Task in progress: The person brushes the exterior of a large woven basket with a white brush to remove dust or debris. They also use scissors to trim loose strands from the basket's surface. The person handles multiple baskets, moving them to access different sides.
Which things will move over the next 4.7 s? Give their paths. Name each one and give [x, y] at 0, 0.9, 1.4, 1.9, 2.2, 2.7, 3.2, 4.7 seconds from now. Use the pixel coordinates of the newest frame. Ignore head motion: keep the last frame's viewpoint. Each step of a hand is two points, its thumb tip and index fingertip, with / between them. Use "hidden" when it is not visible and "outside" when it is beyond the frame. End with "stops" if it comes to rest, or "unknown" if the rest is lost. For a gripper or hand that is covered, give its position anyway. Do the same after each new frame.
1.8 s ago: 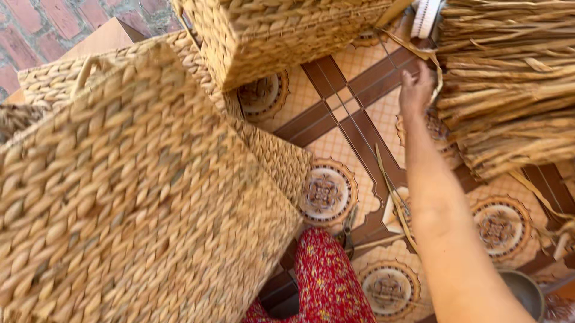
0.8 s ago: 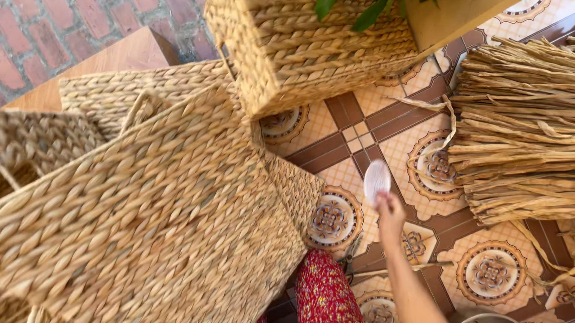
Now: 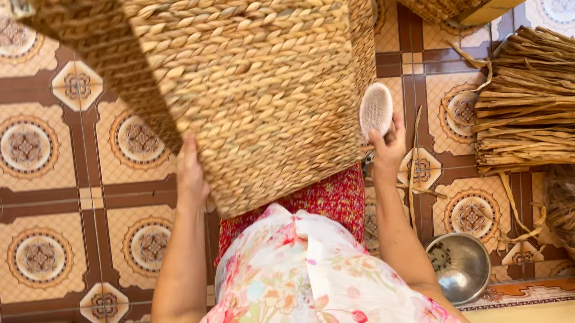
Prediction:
white oval scrub brush: [376, 111] [274, 116] [272, 116] [237, 131] [254, 115] [297, 114] [357, 116] [367, 87]
flat woven basket panel: [256, 85] [259, 82] [258, 84] [260, 84] [267, 79] [264, 84] [264, 82] [254, 75]
left hand: [190, 138]/[202, 130] [214, 156]/[232, 152] [212, 156]/[230, 152] [212, 154]/[231, 151] [221, 161]/[234, 155] [214, 157]/[231, 151] [212, 160]/[233, 152] [218, 182]/[239, 163]
right hand: [370, 132]/[396, 112] [282, 123]/[300, 97] [282, 125]/[296, 100] [250, 143]/[265, 111] [249, 133]/[268, 103] [283, 130]/[309, 105] [349, 120]/[369, 107] [372, 90]/[380, 79]

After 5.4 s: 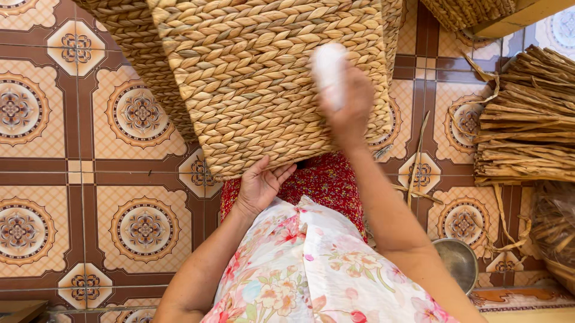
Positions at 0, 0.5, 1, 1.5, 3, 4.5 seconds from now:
white oval scrub brush: [330, 75] [364, 92] [376, 106] [254, 125] [281, 57] [182, 69]
flat woven basket panel: [274, 58] [271, 63] [265, 62] [274, 55] [272, 19] [274, 20]
left hand: [265, 157]/[278, 149] [264, 155]/[277, 147] [262, 153]/[274, 144] [273, 158]/[280, 144] [275, 161]/[282, 152] [279, 161]/[283, 152]
right hand: [324, 92]/[352, 61] [344, 108]/[378, 84] [351, 114]/[385, 90] [255, 144]/[260, 105] [285, 71]/[306, 31] [197, 83]/[202, 36]

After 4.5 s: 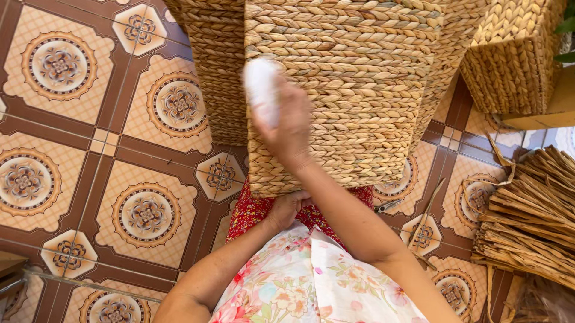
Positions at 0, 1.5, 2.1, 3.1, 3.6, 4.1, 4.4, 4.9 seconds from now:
white oval scrub brush: [263, 92] [314, 111] [280, 110] [325, 139] [326, 141] [355, 151] [341, 159] [336, 73]
flat woven basket panel: [340, 72] [334, 75] [335, 78] [326, 96] [329, 98] [328, 98] [334, 87] [331, 68]
right hand: [268, 106]/[292, 73] [298, 127]/[322, 100] [282, 124]/[307, 94] [319, 154]/[341, 129] [310, 159]/[337, 133] [329, 165]/[354, 139] [336, 176]/[354, 154] [338, 92]/[365, 64]

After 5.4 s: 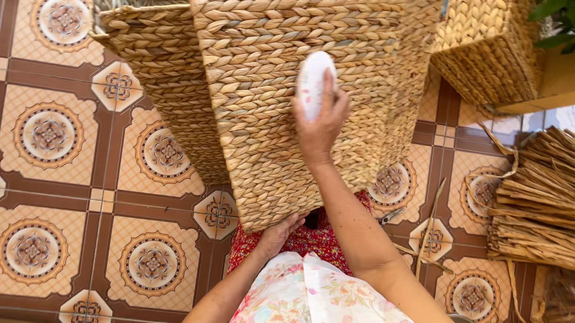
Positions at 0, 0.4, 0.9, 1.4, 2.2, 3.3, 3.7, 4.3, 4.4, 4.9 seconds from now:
white oval scrub brush: [316, 85] [300, 92] [348, 129] [478, 115] outside [436, 165] [352, 46] [418, 16] [406, 15] [417, 42]
flat woven basket panel: [298, 94] [302, 101] [343, 101] [410, 108] [480, 158] [317, 128] [309, 128] [300, 118] [299, 121] [300, 115]
left hand: [296, 215]/[303, 205] [303, 229]/[304, 213] [356, 226]/[361, 202] [379, 231]/[386, 184] [343, 155]/[355, 161] [221, 175]/[221, 166] [221, 103]/[230, 93] [218, 99]/[225, 89] stops
right hand: [295, 102]/[326, 74] [288, 114]/[314, 73] [319, 156]/[368, 106] [427, 149]/[507, 97] outside [451, 170]/[443, 159] [339, 61]/[372, 33] [385, 28]/[428, 2] [372, 26]/[413, 5] [385, 48]/[431, 34]

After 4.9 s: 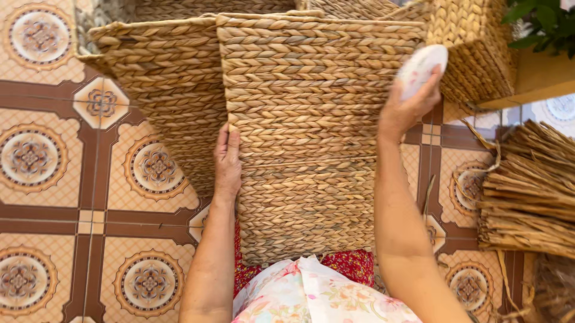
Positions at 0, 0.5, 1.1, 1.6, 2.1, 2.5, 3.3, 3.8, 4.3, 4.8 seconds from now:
white oval scrub brush: [421, 73] [339, 68] [379, 71] [359, 112] [301, 137] [316, 142] [296, 127] [350, 78] [306, 59] [381, 97]
flat woven basket panel: [313, 144] [318, 146] [315, 145] [319, 151] [318, 145] [318, 144] [318, 142] [313, 142] [323, 138] [318, 139]
left hand: [235, 132]/[241, 121] [234, 133]/[238, 120] [234, 133]/[242, 123] [234, 138]/[246, 130] [241, 154]/[243, 143] [244, 171]/[254, 160] [246, 171]/[258, 164] [246, 169]/[258, 162] [248, 170]/[255, 161] [241, 169]/[254, 158]
right hand: [391, 78]/[434, 65] [313, 83]/[341, 53] [353, 83]/[390, 61] [347, 126]/[373, 106] [302, 152]/[319, 129] [301, 156]/[325, 134] [304, 142]/[317, 117] [349, 96]/[371, 71] [287, 77]/[316, 52] [352, 107]/[385, 88]

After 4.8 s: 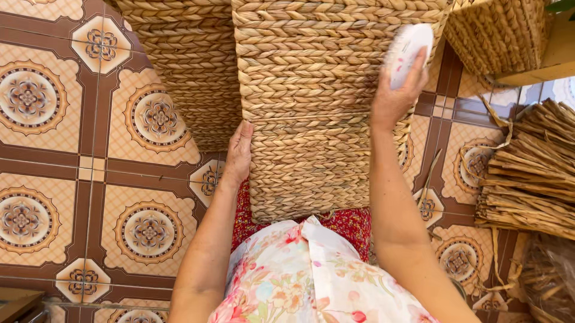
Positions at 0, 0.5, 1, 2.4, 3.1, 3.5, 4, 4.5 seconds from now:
white oval scrub brush: [408, 56] [339, 97] [271, 132] [410, 145] [300, 119] [364, 124] [346, 147] [303, 164]
flat woven basket panel: [332, 100] [331, 104] [328, 106] [322, 100] [325, 90] stops
left hand: [247, 126]/[261, 117] [245, 126]/[260, 118] [245, 125]/[258, 119] [232, 129]/[241, 142] [249, 153]/[262, 148] [249, 152]/[260, 148] [250, 154]/[262, 150] [252, 157]/[258, 154]
right hand: [373, 67]/[414, 45] [333, 117]/[348, 91] [282, 149]/[291, 122] [410, 153]/[425, 138] [288, 141]/[306, 114] [351, 133]/[375, 115] [341, 162]/[356, 143] [311, 180]/[317, 158]

